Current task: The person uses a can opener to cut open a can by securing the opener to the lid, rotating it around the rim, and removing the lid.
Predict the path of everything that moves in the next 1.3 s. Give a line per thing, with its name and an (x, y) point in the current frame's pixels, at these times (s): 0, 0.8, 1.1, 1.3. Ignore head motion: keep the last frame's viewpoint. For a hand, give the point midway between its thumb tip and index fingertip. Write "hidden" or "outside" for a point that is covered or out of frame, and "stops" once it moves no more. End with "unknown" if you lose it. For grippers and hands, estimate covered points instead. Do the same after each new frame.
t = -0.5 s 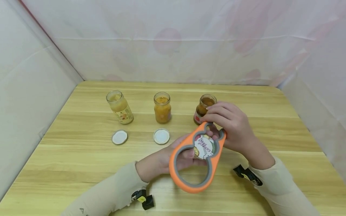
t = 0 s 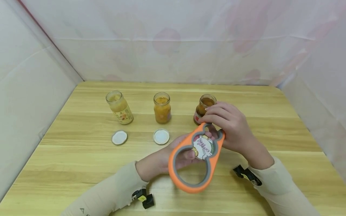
right hand: (206, 124) (204, 128) (213, 121) (216, 120)

